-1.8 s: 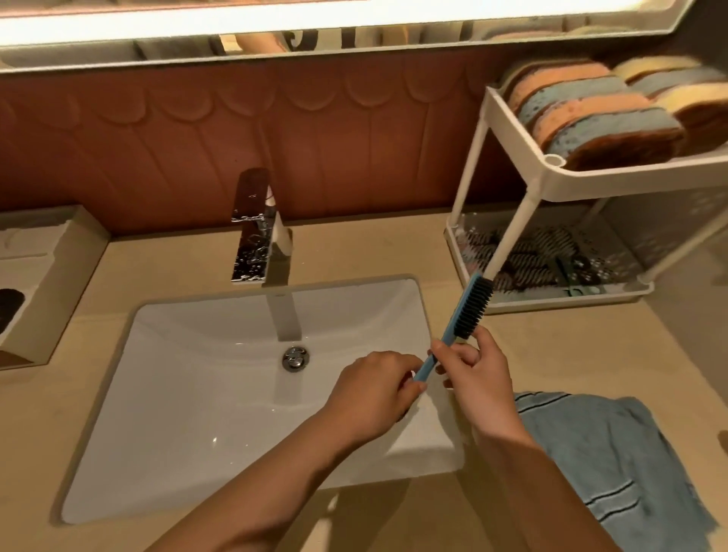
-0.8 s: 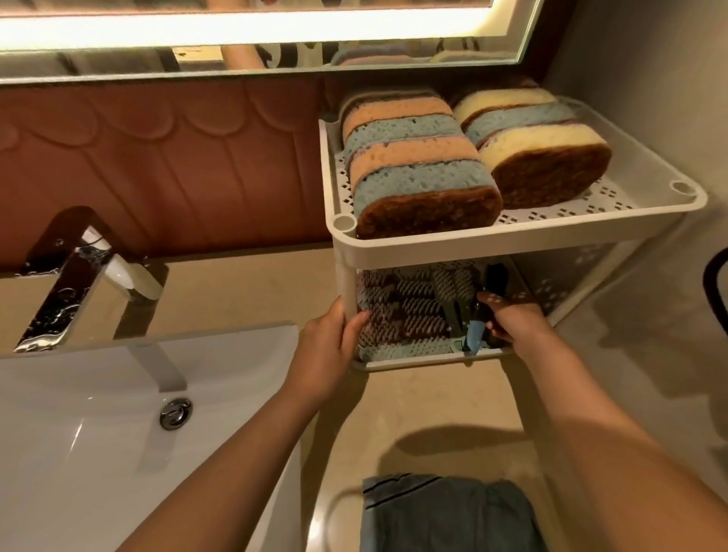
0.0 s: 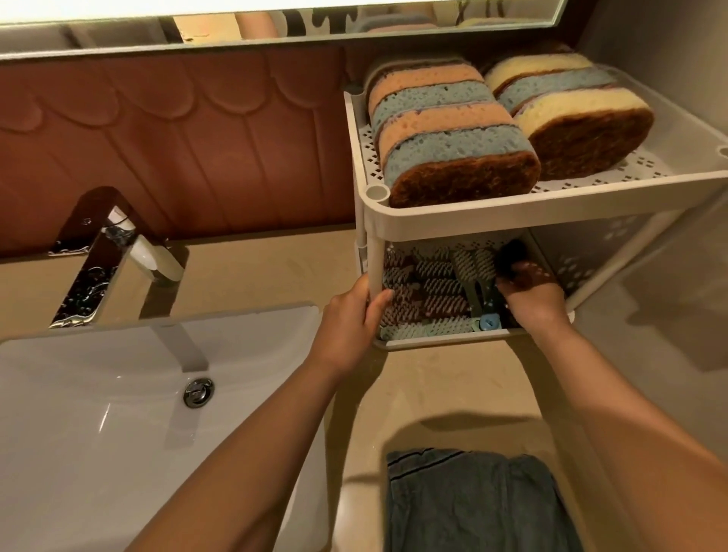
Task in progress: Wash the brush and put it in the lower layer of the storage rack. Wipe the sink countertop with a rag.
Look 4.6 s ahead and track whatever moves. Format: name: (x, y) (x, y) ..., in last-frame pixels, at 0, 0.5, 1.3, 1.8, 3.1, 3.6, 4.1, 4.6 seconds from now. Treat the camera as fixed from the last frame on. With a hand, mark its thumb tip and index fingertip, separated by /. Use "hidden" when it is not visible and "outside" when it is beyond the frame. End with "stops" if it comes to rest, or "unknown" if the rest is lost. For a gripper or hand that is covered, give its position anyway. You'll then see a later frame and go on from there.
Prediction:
blue-grey striped rag: (478, 504) (478, 504) (457, 517) (391, 423) (396, 536) outside outside outside
left hand: (392, 288)/(390, 287) (409, 382)/(396, 352) (441, 513)/(427, 455) (381, 418)/(369, 362) outside/(364, 461) outside outside outside
right hand: (497, 277)/(508, 268) (498, 472)/(486, 447) (454, 506)/(483, 452) (392, 410)/(421, 382) (397, 523)/(421, 482) outside outside outside

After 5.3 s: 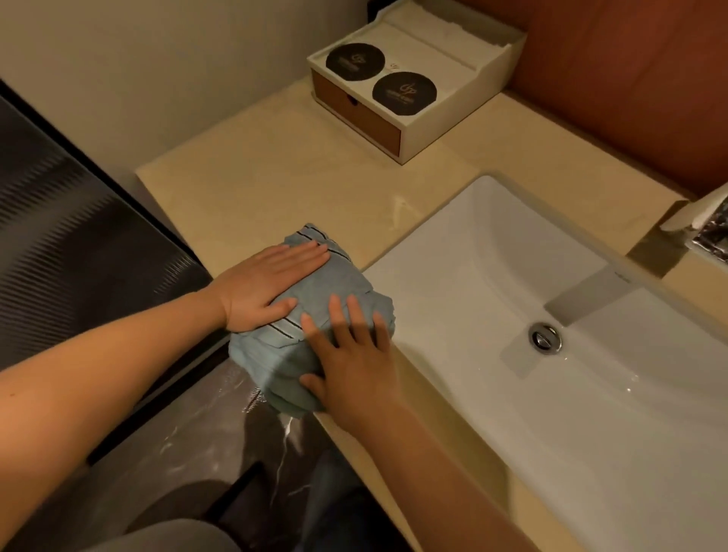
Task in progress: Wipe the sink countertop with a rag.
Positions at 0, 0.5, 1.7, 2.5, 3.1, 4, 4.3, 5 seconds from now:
blue-grey striped rag: (309, 319) (258, 268) (213, 210) (198, 184) (271, 152) (304, 156) (331, 182) (354, 241)
left hand: (302, 296)/(325, 250) (256, 243)/(277, 202) (195, 191)/(181, 170) (174, 162)/(167, 143) (259, 132)/(238, 107) (288, 145)/(274, 143) (318, 179)/(304, 173) (366, 228)/(336, 200)
right hand: (298, 397)/(312, 332) (279, 289)/(290, 253) (197, 186)/(213, 172) (185, 161)/(194, 147) (269, 127)/(266, 105) (301, 133)/(300, 108) (325, 158)/(327, 134) (366, 220)/(368, 190)

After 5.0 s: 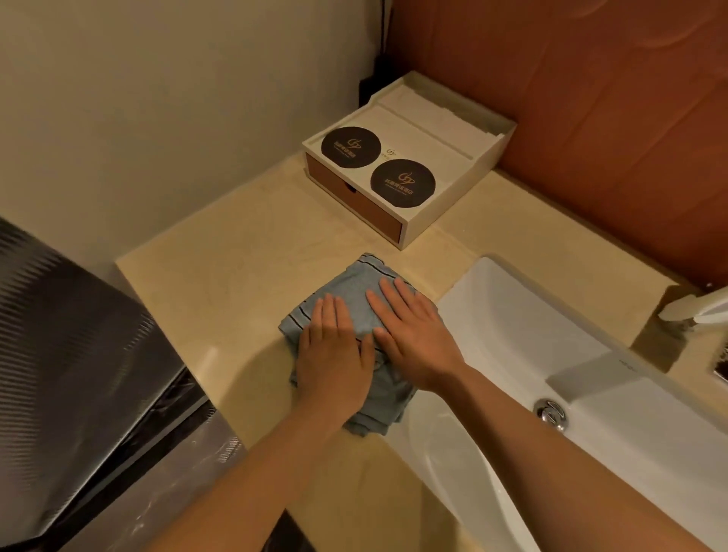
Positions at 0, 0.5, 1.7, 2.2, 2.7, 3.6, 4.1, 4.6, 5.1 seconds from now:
blue-grey striped rag: (358, 341) (369, 342) (462, 273) (497, 244) (508, 226) (577, 290) (580, 319) (640, 369) outside
left hand: (370, 328)/(336, 294) (372, 328)/(375, 285) (463, 273)/(455, 251) (507, 221)/(499, 195) (520, 205)/(520, 176) (608, 258)/(598, 238) (597, 318)/(598, 276) (662, 386)/(663, 336) outside
right hand: (372, 324)/(370, 284) (399, 345)/(443, 331) (494, 268)/(528, 240) (531, 229)/(561, 216) (534, 205)/(538, 208) (608, 270)/(633, 263) (609, 310)/(628, 308) (670, 373)/(689, 345) outside

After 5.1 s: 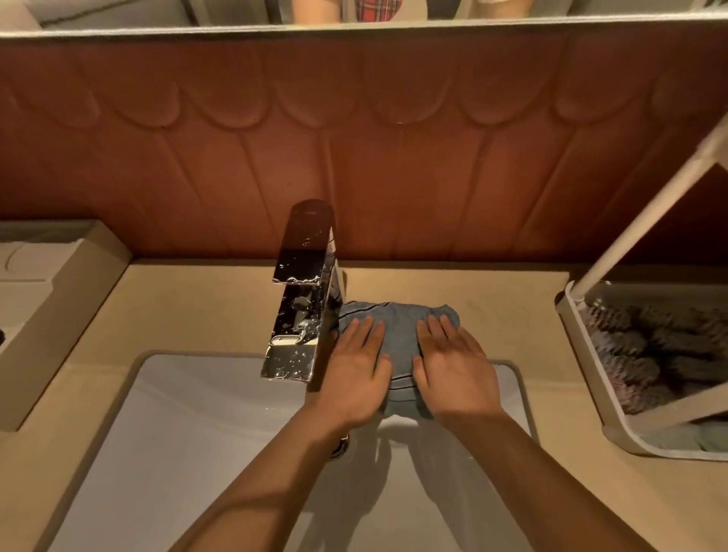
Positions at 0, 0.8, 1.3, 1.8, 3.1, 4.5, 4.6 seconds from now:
blue-grey striped rag: (398, 355) (409, 311) (421, 316) (479, 331) (504, 394) outside outside
left hand: (392, 345)/(383, 311) (405, 285)/(401, 256) (414, 287)/(405, 260) (478, 302)/(462, 272) (484, 396)/(470, 389) outside outside
right hand: (417, 370)/(426, 345) (419, 289)/(432, 285) (428, 285)/(440, 257) (489, 300)/(503, 270) (521, 368)/(536, 331) outside outside

